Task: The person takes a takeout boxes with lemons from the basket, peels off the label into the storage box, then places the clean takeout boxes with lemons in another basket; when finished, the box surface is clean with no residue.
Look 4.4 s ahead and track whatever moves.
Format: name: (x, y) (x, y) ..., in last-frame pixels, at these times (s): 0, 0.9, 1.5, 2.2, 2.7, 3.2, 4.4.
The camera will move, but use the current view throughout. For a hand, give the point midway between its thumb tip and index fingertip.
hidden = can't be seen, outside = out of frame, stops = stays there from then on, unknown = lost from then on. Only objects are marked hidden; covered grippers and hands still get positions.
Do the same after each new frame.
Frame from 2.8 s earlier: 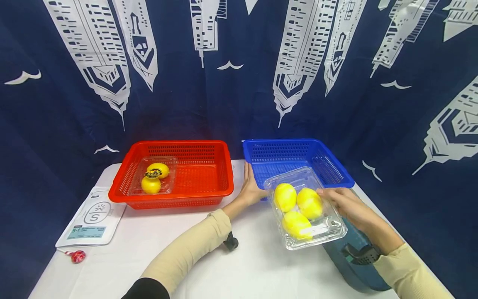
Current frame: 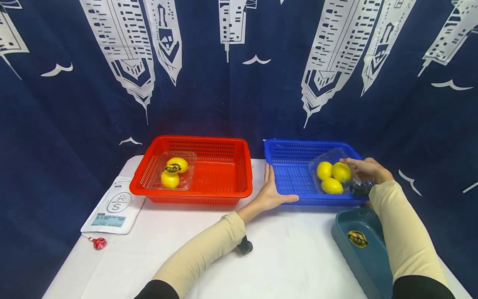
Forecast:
right hand: (349, 166) (355, 168) (354, 168) (356, 167) (359, 163) unknown

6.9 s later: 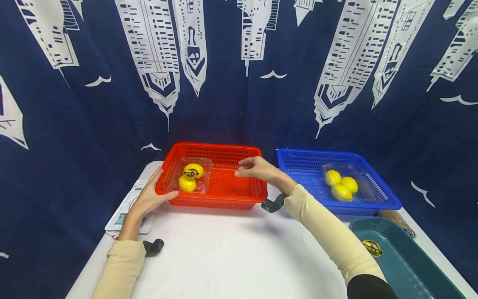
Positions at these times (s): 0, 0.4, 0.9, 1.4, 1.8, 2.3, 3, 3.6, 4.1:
clear plastic box with two lemons: (192, 176) (192, 176) (192, 176) (192, 176) (193, 176) (193, 175) (191, 173) (195, 169) (203, 167)
black and yellow oval label: (191, 173) (191, 173) (191, 173) (192, 173) (191, 173) (191, 172) (189, 170) (193, 163) (200, 160)
right hand: (243, 169) (232, 164) (219, 163) (216, 168) (213, 173) (211, 174) (206, 171) (211, 162) (219, 161)

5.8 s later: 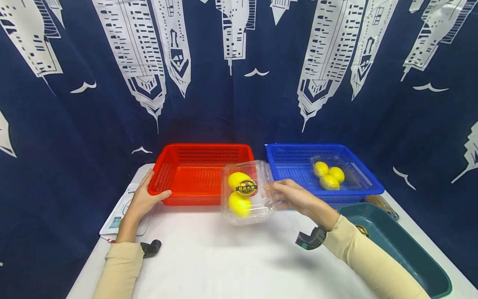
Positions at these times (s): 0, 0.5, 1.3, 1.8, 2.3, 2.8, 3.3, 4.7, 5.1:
clear plastic box with two lemons: (247, 192) (268, 216) (275, 239) stops
black and yellow oval label: (246, 188) (267, 213) (275, 235) stops
left hand: (166, 180) (166, 180) (166, 180) (166, 180) (166, 180) (165, 180) (174, 173) (260, 223) (263, 224)
right hand: (271, 188) (291, 212) (297, 235) (297, 234) (297, 233) stops

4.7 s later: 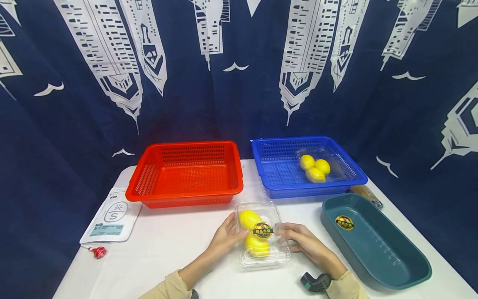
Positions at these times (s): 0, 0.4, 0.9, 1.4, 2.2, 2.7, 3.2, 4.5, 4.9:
right hand: (284, 228) (285, 227) (285, 226) (280, 213) (266, 229) (267, 227) (267, 226) stops

